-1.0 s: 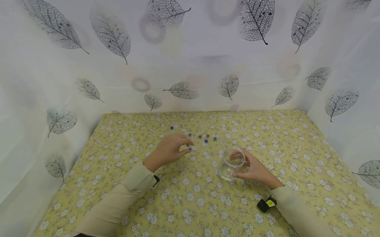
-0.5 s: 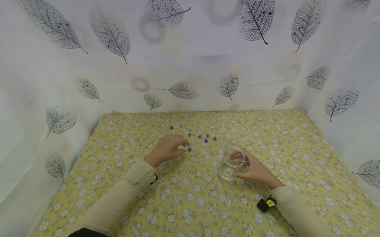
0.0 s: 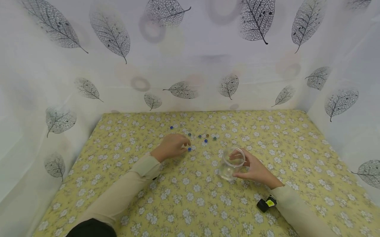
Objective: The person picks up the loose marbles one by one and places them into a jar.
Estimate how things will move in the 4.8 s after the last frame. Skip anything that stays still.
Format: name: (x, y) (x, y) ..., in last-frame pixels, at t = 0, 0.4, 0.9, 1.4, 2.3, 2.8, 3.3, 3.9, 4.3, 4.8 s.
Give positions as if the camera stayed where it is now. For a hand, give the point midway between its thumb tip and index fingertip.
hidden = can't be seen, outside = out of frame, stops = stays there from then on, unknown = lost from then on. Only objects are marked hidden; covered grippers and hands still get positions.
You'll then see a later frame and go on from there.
blue glass marble: (189, 149) (189, 149) (189, 149) (190, 148) (190, 148) (188, 145) (190, 143) (200, 144) (211, 148) (222, 150)
left hand: (189, 148) (190, 148) (191, 150) (191, 151) (191, 151) (190, 147) (191, 145) (202, 146) (213, 150) (224, 152)

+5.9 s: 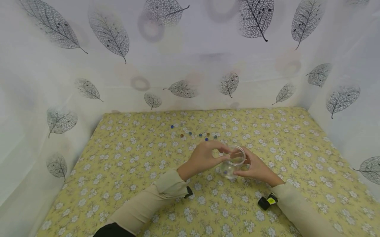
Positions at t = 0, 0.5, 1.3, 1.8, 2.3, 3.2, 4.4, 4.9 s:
left hand: (229, 155) (229, 155) (206, 141) (192, 137) (182, 133) (183, 135) stops

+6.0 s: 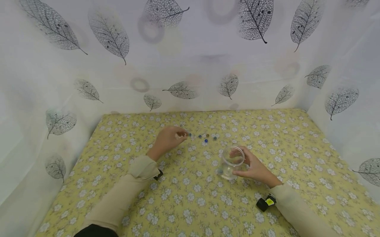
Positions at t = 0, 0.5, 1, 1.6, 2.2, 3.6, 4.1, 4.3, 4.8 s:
amber glass marble: (186, 135) (198, 141) (215, 149) (226, 156) (229, 159) hidden hidden hidden hidden
left hand: (187, 136) (201, 142) (217, 151) (227, 158) (230, 160) (211, 142) (190, 130) (183, 128) (173, 126)

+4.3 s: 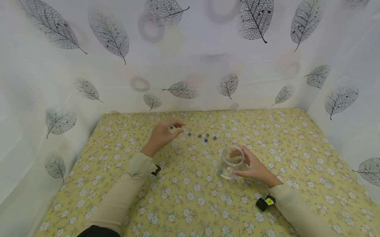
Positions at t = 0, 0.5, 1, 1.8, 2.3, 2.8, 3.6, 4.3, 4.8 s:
dark blue glass marble: (171, 127) (171, 127) (171, 127) (171, 126) (171, 126) (171, 126) (168, 125) (170, 130) (175, 135)
left hand: (183, 127) (173, 125) (171, 127) (173, 127) (173, 128) (173, 128) (170, 127) (171, 132) (176, 137)

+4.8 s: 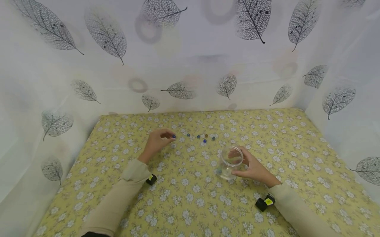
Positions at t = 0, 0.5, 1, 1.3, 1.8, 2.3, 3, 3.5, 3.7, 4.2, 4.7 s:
dark blue glass marble: (174, 136) (183, 140) (197, 146) (207, 150) (221, 153) (226, 155) (224, 177) stops
left hand: (175, 138) (185, 142) (198, 148) (208, 152) (222, 154) (228, 157) (229, 159) (221, 153) (214, 149) (197, 140) (190, 136)

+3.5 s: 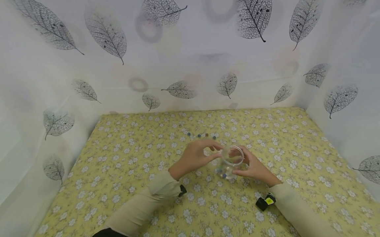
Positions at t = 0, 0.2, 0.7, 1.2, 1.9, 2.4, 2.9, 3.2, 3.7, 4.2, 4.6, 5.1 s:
left hand: (221, 152) (214, 148) (198, 139) (191, 136) (189, 135) (189, 134) (190, 134) (190, 135) (190, 136) (190, 136) (189, 135) (195, 135)

